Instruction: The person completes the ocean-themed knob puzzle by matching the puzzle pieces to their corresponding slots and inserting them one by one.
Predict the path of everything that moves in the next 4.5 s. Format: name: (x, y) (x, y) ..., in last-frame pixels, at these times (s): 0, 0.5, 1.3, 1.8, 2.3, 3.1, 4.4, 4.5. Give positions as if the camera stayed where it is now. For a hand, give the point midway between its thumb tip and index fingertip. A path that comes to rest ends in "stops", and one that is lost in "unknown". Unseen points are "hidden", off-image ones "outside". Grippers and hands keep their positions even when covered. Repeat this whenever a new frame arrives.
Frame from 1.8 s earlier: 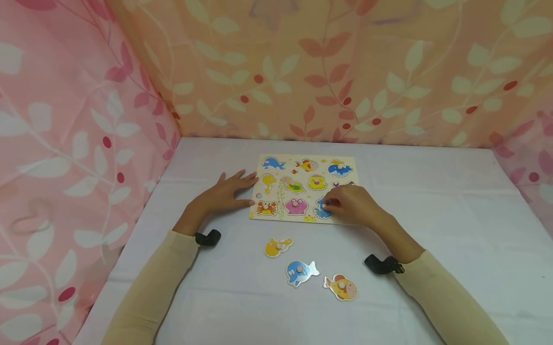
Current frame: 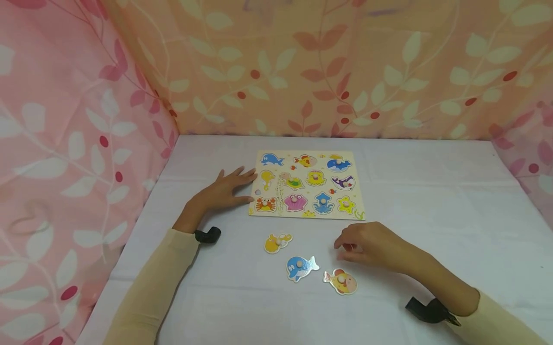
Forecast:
yellow and pink fish puzzle piece: (341, 281) (341, 282) (341, 282) (342, 282) (345, 276) (337, 240) (321, 177) (320, 174)
right hand: (338, 258) (341, 282) (340, 285) (339, 285) (346, 279) (339, 243) (322, 180) (320, 176)

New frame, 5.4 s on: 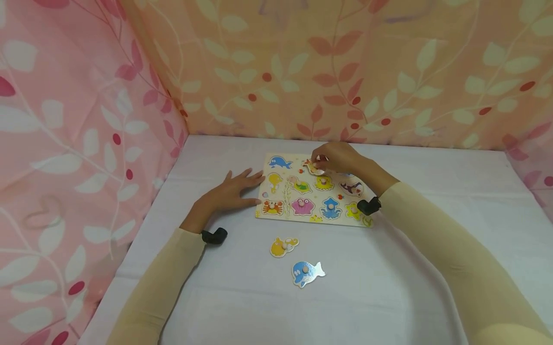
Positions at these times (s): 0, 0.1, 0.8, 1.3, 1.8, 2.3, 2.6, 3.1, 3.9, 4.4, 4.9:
right hand: (313, 167) (312, 167) (310, 167) (312, 165) (310, 165) (310, 166) (310, 165) (311, 165) (319, 182) (313, 236) (304, 280)

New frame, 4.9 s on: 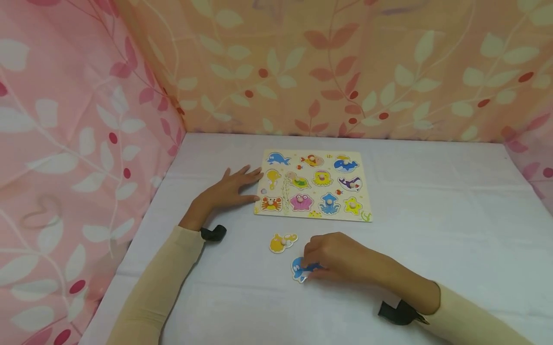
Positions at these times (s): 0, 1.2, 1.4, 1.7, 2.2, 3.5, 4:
blue dolphin puzzle piece: (304, 268) (305, 269) (305, 268) (304, 268) (303, 271) (312, 238) (316, 230)
right hand: (303, 276) (304, 270) (303, 269) (302, 268) (301, 272) (311, 239) (316, 232)

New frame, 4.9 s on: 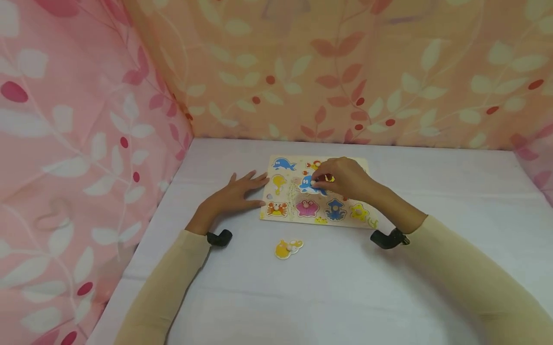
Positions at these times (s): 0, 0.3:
blue dolphin puzzle piece: (312, 185) (304, 176)
right hand: (312, 186) (304, 176)

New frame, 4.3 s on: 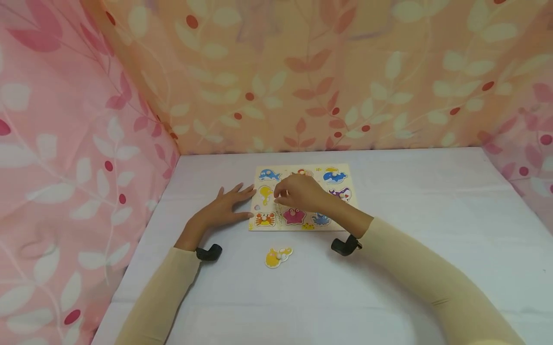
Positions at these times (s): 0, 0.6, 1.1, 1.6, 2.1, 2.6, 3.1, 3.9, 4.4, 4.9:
yellow jellyfish puzzle piece: (277, 257) (277, 257) (277, 257) (275, 256) (275, 256) (280, 255) (280, 256) (281, 245) (280, 213) (267, 196)
right hand: (274, 202) (279, 224) (274, 251) (274, 260) (274, 258) (276, 257) (275, 258) (278, 246) (277, 213) (265, 196)

